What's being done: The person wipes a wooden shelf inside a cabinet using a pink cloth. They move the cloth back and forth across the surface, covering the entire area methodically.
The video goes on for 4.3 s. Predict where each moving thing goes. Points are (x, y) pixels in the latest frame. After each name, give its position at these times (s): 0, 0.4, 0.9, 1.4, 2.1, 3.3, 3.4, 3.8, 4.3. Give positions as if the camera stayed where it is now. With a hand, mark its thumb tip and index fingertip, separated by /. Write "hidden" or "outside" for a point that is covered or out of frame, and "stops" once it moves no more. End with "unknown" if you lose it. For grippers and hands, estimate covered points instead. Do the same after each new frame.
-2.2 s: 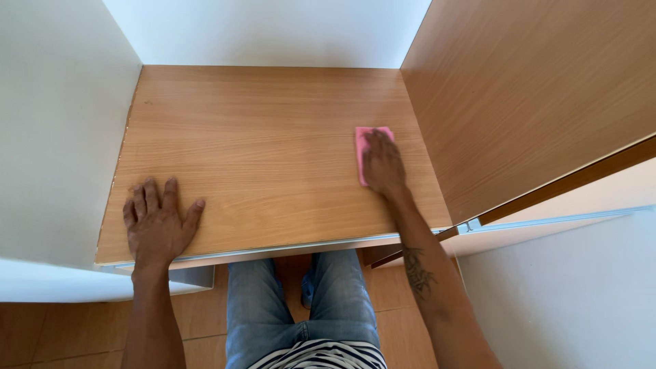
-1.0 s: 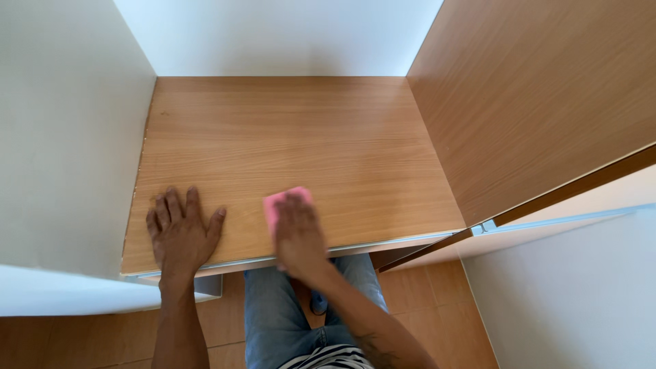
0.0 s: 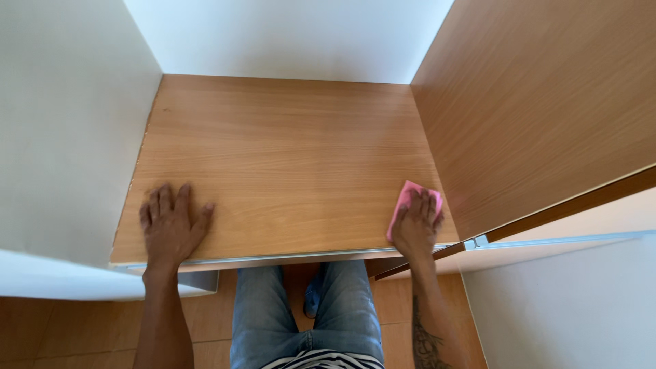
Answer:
pink cloth: (414, 211) (290, 205) (279, 210) (263, 217) (187, 211) (178, 174) (159, 178) (215, 175) (334, 170)
left hand: (215, 208)/(189, 191) (290, 226)/(295, 204) (298, 219)/(296, 200) (272, 231)/(288, 201) (202, 213)/(202, 185) (200, 202)/(197, 150) (187, 207)/(181, 152) (233, 171)/(231, 143) (352, 177)/(361, 151)
right hand: (404, 212)/(414, 195) (274, 254)/(283, 199) (350, 211)/(359, 190) (358, 214)/(358, 194) (357, 212)/(358, 192) (350, 212)/(362, 193) stops

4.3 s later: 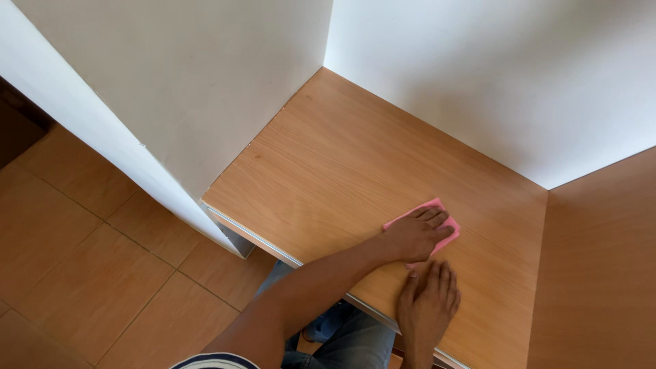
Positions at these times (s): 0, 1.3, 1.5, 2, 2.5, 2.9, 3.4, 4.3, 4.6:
pink cloth: (423, 232) (377, 187) (432, 232) (362, 152) (317, 96) (332, 87) (447, 156) (315, 100) (285, 135)
left hand: (438, 250)/(464, 231) (389, 202)/(411, 185) (452, 254)/(469, 244) (375, 163)/(396, 146) (333, 102)/(347, 82) (344, 100)/(360, 82) (454, 183)/(479, 146) (327, 108)/(332, 82) (289, 144)/(301, 124)

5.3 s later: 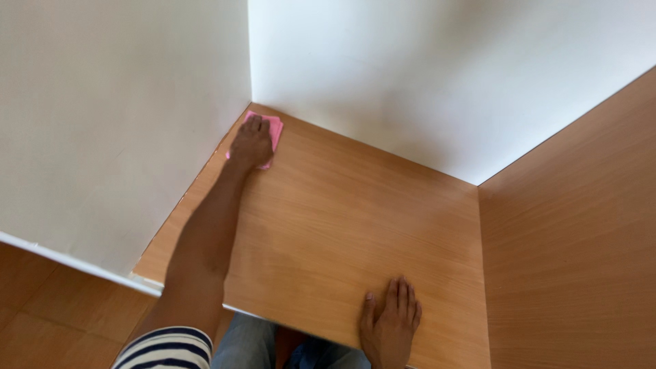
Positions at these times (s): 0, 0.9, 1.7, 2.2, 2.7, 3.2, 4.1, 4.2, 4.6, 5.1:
pink cloth: (257, 138) (330, 214) (248, 245) (356, 299) (226, 254) (181, 247) (354, 304) (352, 305) (268, 264) (177, 250)
left hand: (270, 159)/(273, 119) (341, 227)/(365, 216) (253, 258)/(270, 225) (376, 323)/(385, 289) (239, 260)/(243, 230) (197, 253)/(193, 221) (374, 328)/(383, 293) (369, 331)/(382, 297) (271, 273)/(285, 243) (192, 248)/(193, 220)
right hand: (371, 302)/(395, 285) (371, 301)/(392, 284) (369, 298)/(392, 281) (391, 300)/(401, 278) (392, 304)/(395, 281) stops

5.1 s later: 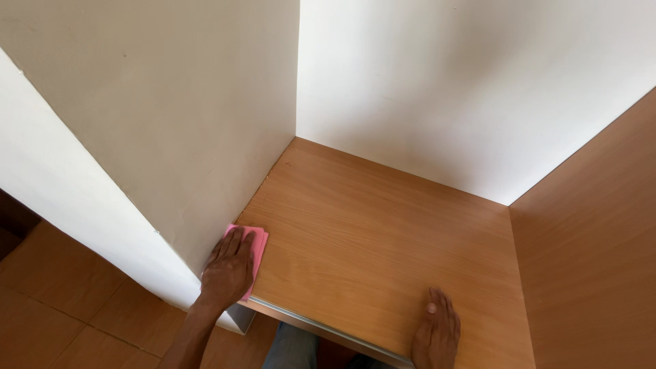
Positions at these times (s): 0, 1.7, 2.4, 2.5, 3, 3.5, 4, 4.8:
pink cloth: (239, 258) (367, 175) (398, 211) (367, 199) (274, 205) (288, 207) (414, 249) (279, 250)
left hand: (251, 257)/(252, 234) (378, 201)/(381, 165) (410, 226)/(426, 208) (377, 209)/(391, 195) (292, 202)/(293, 185) (302, 213)/(307, 185) (426, 262)/(440, 238) (288, 262)/(300, 231)
right hand: (436, 314)/(435, 295) (420, 312)/(425, 294) (433, 316)/(434, 297) (432, 315)/(434, 296) (452, 317)/(449, 306) (489, 358)/(448, 356) (465, 325)/(456, 345) (461, 319)/(459, 337)

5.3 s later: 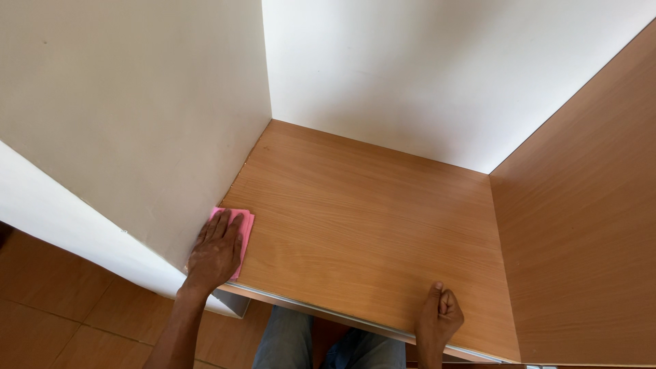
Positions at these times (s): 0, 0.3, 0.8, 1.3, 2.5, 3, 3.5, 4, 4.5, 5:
pink cloth: (226, 240) (224, 240) (306, 246) (386, 291) (254, 185) (279, 143) (305, 145) (403, 183) (368, 169) (269, 160)
left hand: (242, 239)/(241, 216) (240, 240)/(240, 217) (316, 260)/(323, 229) (395, 317)/(411, 280) (271, 181)/(273, 166) (295, 139)/(294, 125) (321, 147)/(320, 127) (413, 197)/(424, 170) (376, 182)/(391, 156) (285, 150)/(284, 138)
right hand: (442, 288)/(445, 320) (434, 285)/(440, 318) (439, 290)/(441, 298) (450, 299)/(452, 292) (437, 290)/(438, 289) unknown

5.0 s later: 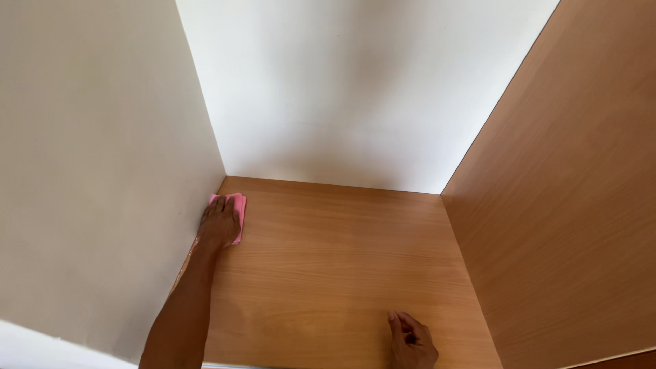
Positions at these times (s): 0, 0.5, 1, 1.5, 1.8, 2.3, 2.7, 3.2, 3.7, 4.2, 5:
pink cloth: (224, 217) (190, 297) (289, 300) (393, 330) (323, 308) (198, 312) (180, 328) (227, 226) (269, 193) (400, 206) (440, 253)
left hand: (240, 205)/(238, 193) (209, 288)/(208, 264) (303, 304)/(309, 281) (421, 353)/(420, 314) (330, 331)/(348, 298) (219, 308)/(212, 282) (198, 321)/(193, 293) (242, 218)/(241, 204) (283, 190)/(275, 176) (413, 210)/(404, 189) (458, 262)/(462, 234)
right hand: (395, 318)/(400, 318) (409, 318)/(393, 334) (394, 316)/(403, 302) (420, 318)/(426, 301) (421, 317)/(427, 304) (419, 315)/(427, 303) (418, 315)/(425, 303) (422, 320)/(431, 304) (415, 325)/(425, 308) (411, 326)/(420, 307) (424, 321)/(427, 304)

